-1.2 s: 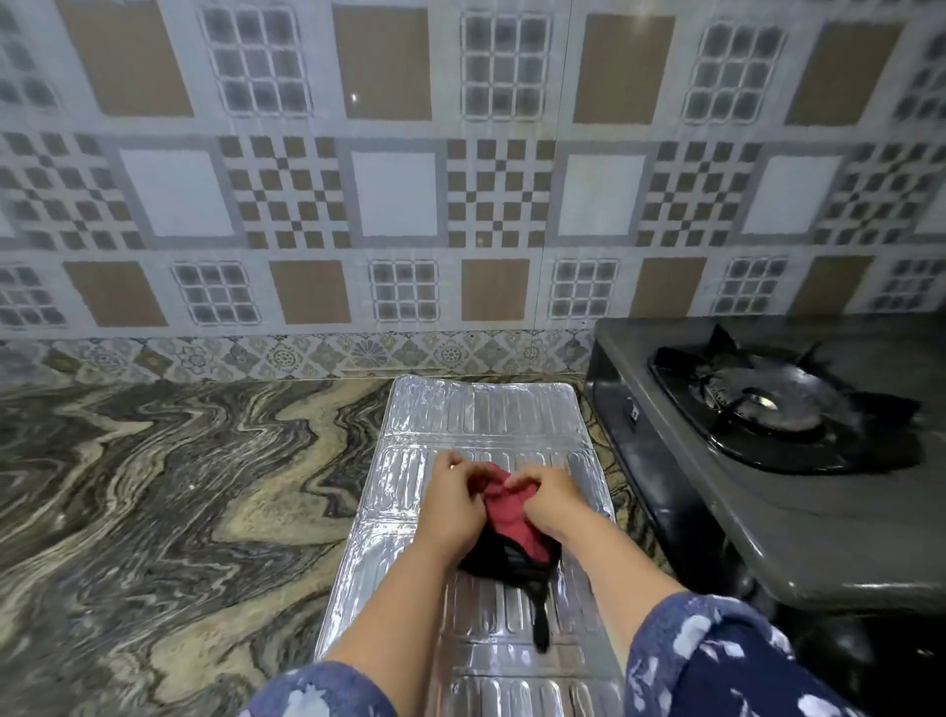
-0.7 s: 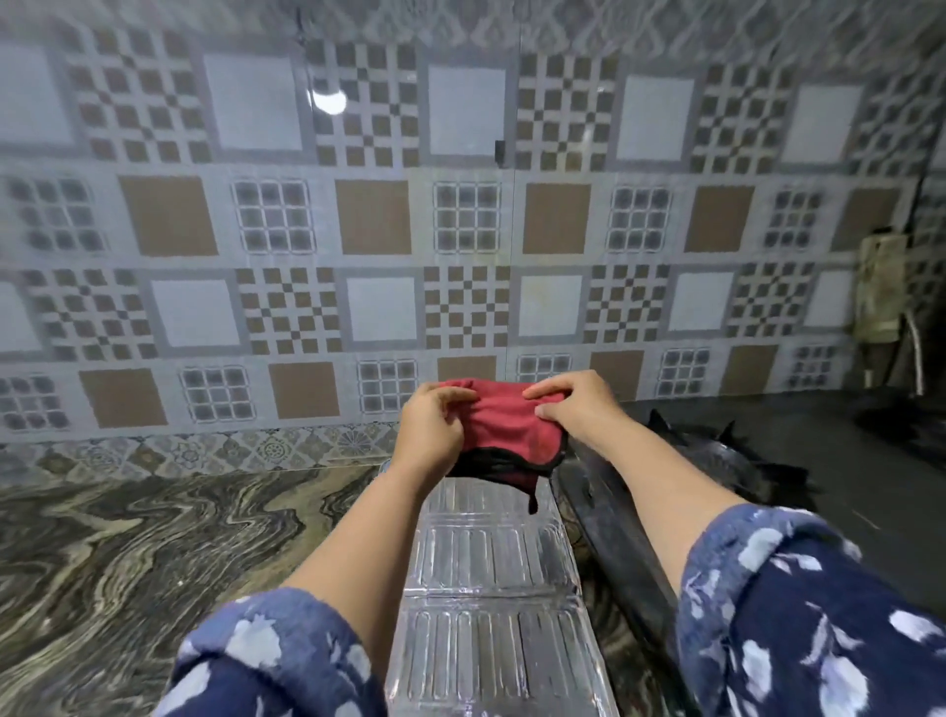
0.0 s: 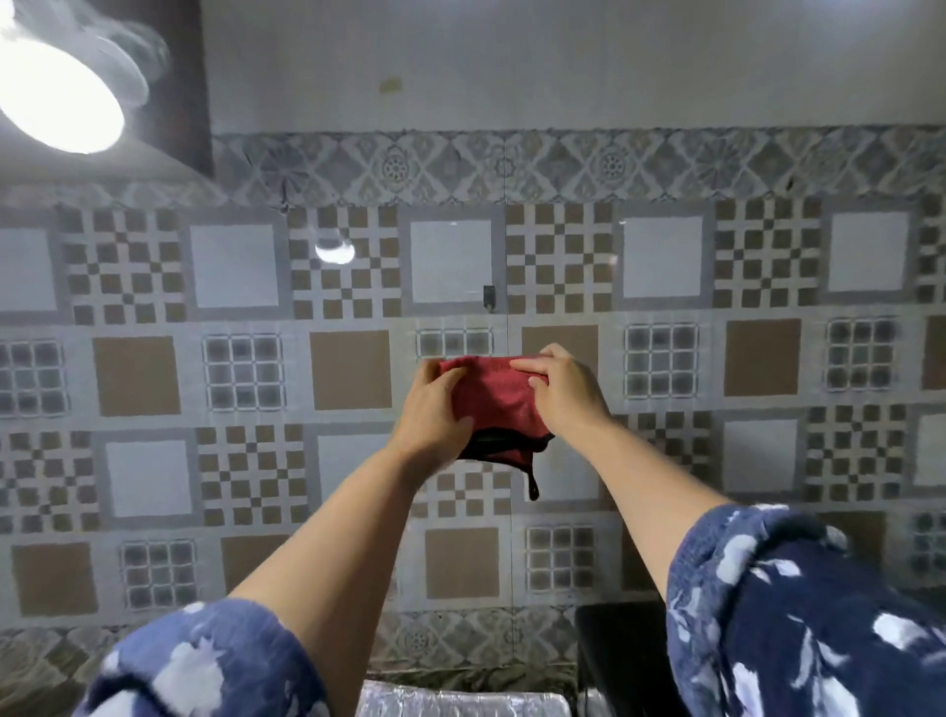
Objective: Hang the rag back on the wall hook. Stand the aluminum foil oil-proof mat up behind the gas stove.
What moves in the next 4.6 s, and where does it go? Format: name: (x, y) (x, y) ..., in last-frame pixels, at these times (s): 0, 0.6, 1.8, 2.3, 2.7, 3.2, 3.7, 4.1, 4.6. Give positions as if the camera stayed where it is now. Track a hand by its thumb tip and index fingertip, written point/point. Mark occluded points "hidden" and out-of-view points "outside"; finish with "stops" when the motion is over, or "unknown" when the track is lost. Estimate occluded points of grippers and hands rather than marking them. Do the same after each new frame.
red rag with black trim: (497, 407) (486, 336) (488, 352) stops
aluminum foil oil-proof mat: (461, 702) hidden outside outside outside hidden outside outside outside
left hand: (464, 418)/(465, 367) (464, 351)/(463, 313) outside outside outside outside outside outside outside
right hand: (536, 372)/(513, 361) (524, 336)/(497, 291) outside outside outside outside outside (127, 673)/(90, 639) (166, 561)/(179, 554)

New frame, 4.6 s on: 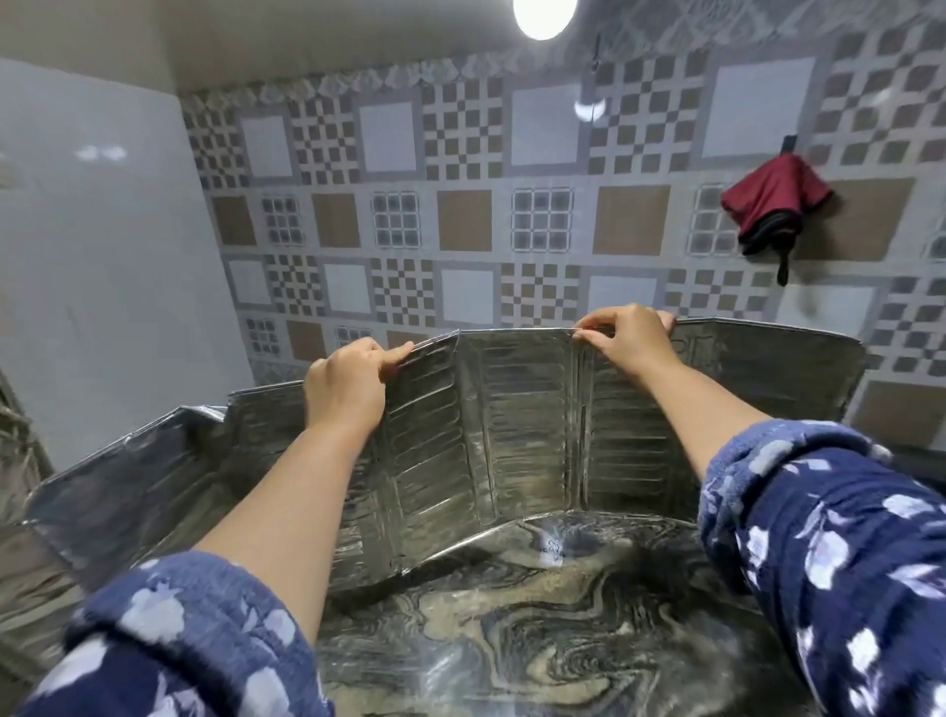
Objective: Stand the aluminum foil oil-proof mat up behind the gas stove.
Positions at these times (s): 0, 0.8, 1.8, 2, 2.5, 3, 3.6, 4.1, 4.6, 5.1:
aluminum foil oil-proof mat: (476, 436) (657, 298) (864, 359) (870, 370) (896, 389) (893, 386) (894, 383) (917, 382) (912, 388) (920, 389)
left hand: (372, 356)/(399, 339) (578, 207)/(570, 199) (791, 300)/(812, 285) (795, 319)/(816, 305) (839, 331)/(858, 319) (836, 330)/(822, 308) (794, 324)/(781, 336) (824, 326)/(820, 341) (812, 347)/(804, 360) (878, 366)/(837, 358)
right hand: (576, 323)/(574, 323) (790, 153)/(783, 150) outside outside outside (862, 324)/(849, 311) (853, 313)/(841, 318) (869, 311)/(852, 321) (874, 322)/(858, 322) (875, 325)/(851, 322)

